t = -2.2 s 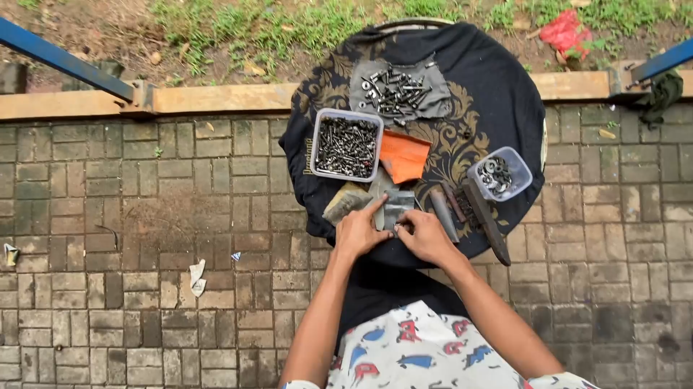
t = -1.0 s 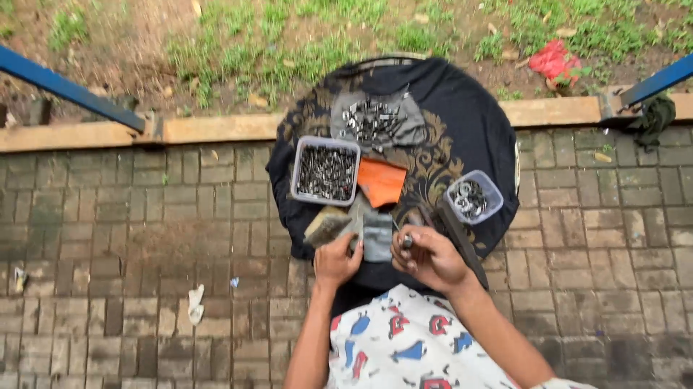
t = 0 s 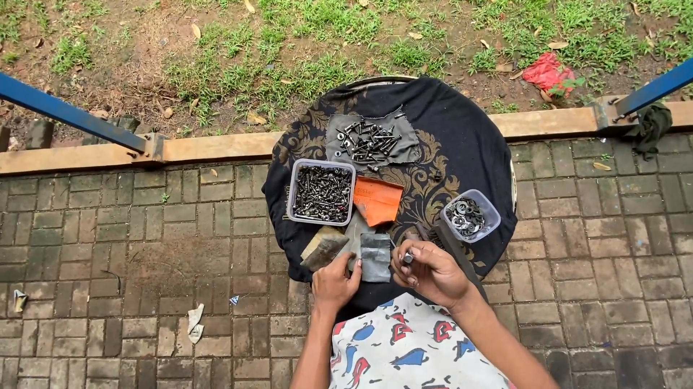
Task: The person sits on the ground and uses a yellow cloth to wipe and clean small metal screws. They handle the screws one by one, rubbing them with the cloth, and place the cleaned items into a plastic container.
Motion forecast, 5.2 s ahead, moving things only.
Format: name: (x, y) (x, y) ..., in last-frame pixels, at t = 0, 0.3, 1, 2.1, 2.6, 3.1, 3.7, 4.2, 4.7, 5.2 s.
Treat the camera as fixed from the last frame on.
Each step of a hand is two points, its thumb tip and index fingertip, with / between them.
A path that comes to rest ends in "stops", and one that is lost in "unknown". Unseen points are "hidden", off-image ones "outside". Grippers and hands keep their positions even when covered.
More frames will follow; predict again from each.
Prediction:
small metal bolt: (408, 257) (405, 252) (406, 249) (408, 246) (409, 242) (392, 255) (344, 252) (336, 255) (341, 256) (352, 255)
yellow-backed gray abrasive cloth: (375, 257) (375, 257) (375, 257) (375, 257) (375, 257) (375, 257) (376, 256) (377, 253) (381, 245) (393, 267)
left hand: (359, 263)/(355, 257) (359, 262)/(355, 256) (357, 260)/(354, 255) (357, 260)/(354, 255) (360, 261)/(362, 258) (387, 264)/(384, 245) (344, 255)/(345, 254) (336, 259)/(336, 258) (338, 257)/(338, 255) (347, 258)/(350, 251)
right hand: (410, 250)/(400, 259) (407, 245)/(397, 253) (409, 245)/(399, 250) (412, 239)/(401, 246) (411, 235)/(401, 245) (395, 246)/(389, 257) (390, 245)/(385, 246) (373, 290)/(375, 274) (374, 274)/(378, 269) (382, 263)/(381, 258)

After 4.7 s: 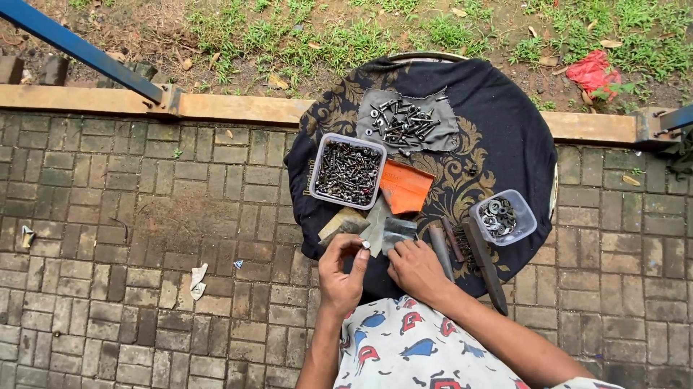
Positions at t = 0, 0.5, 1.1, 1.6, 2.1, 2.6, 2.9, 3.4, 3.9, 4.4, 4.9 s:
small metal bolt: (366, 245) (381, 247) (400, 250) hidden hidden hidden hidden (413, 254) hidden hidden hidden
yellow-backed gray abrasive cloth: (398, 234) (421, 264) (413, 276) (415, 272) (420, 271) (421, 273) (422, 267) (452, 274) (431, 278) (426, 275) (427, 272)
left hand: (363, 246)/(362, 244) (376, 250)/(380, 243) (396, 254)/(404, 250) (403, 250)/(411, 243) (409, 251)/(413, 243) (411, 248)/(415, 245) (409, 252)/(412, 245) (409, 255)/(411, 252) (416, 265)/(417, 259) (411, 261)/(418, 253) (418, 255)/(422, 251)
right hand: (390, 264)/(394, 260) (414, 262)/(413, 256) (408, 256)/(415, 250) (411, 250)/(418, 245) (416, 247)/(423, 242) (414, 252)/(423, 250) (418, 245)/(425, 244) (444, 245)/(450, 242) (416, 254)/(437, 251) (414, 250)/(430, 248) (417, 245)/(433, 244)

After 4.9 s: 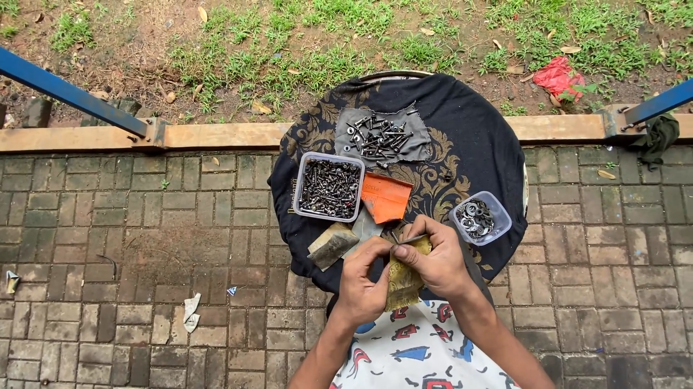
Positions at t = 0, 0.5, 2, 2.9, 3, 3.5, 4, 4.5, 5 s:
yellow-backed gray abrasive cloth: (405, 274) (405, 273) (407, 269) (411, 256) (424, 248) (426, 269) (419, 272) (413, 273) (412, 270)
right hand: (395, 250)/(411, 247) (396, 249)/(410, 247) (399, 243)/(413, 242) (404, 234)/(415, 233) (419, 221)/(430, 220) (418, 242)/(425, 240) (408, 253)/(420, 246) (399, 256)/(417, 251) (400, 253)/(417, 248)

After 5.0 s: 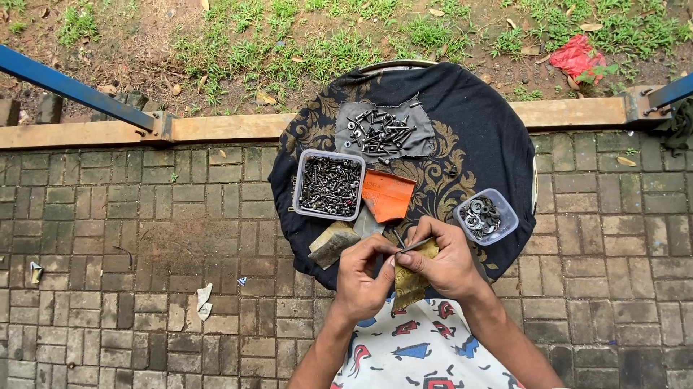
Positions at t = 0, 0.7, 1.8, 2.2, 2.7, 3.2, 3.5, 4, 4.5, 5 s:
small metal bolt: (395, 255) hidden hidden hidden (393, 259) (405, 258) (407, 260) (413, 263) (418, 267) hidden
yellow-backed gray abrasive cloth: (410, 276) (410, 272) (407, 273) (409, 277) (440, 265) (430, 275) (431, 269) (433, 287) (439, 274) (432, 282)
left hand: (394, 257)/(397, 257) (397, 251)/(403, 253) (394, 257)/(397, 255) (396, 261)/(399, 260) (388, 263)/(391, 258) (399, 263)/(403, 259) (403, 262)/(405, 261) (412, 264)/(416, 264) (413, 268)/(415, 268) (414, 263)/(419, 260)
right hand: (398, 258)/(416, 252) (395, 253)/(410, 248) (398, 261)/(416, 252) (399, 265)/(418, 255) (433, 248)/(448, 239) (419, 258)/(435, 249) (419, 252)/(439, 245) (420, 271)/(438, 261) (427, 257)/(447, 248) (420, 273)/(438, 258)

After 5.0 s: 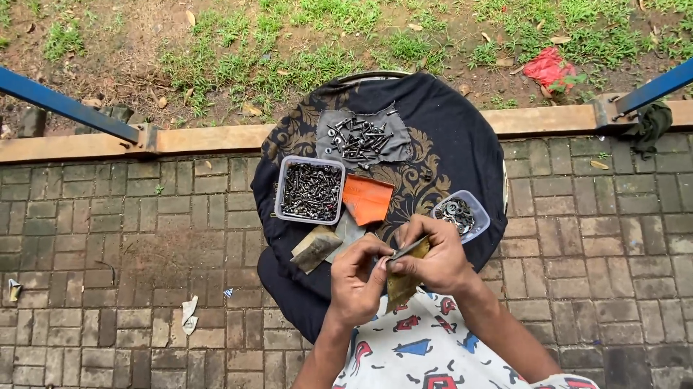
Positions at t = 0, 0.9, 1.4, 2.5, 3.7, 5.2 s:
yellow-backed gray abrasive cloth: (403, 277) (407, 266) (424, 259) (402, 272) (399, 264) (418, 258)
right hand: (391, 268)/(409, 253) (395, 244)/(416, 241) (415, 232)/(430, 232) (390, 242)/(408, 242) (390, 235)/(409, 237) (408, 229)/(423, 226)

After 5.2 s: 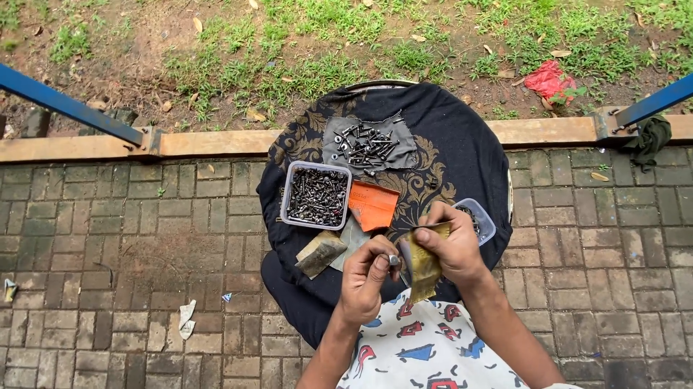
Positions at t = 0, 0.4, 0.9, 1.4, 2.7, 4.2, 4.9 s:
yellow-backed gray abrasive cloth: (426, 264) (416, 286) (410, 282) (411, 281) (415, 289) (437, 285) (425, 291)
left hand: (385, 259)/(394, 262) (392, 258)/(398, 261) (391, 257)/(395, 259) (396, 254)/(399, 258) (399, 260)/(401, 262) (392, 264)/(396, 268) (398, 275)/(404, 270)
right hand: (417, 234)/(431, 232) (403, 264)/(422, 258) (400, 256)/(424, 254) (403, 256)/(428, 255) (405, 263)/(424, 260) (423, 265)/(442, 259) (408, 273)/(422, 263)

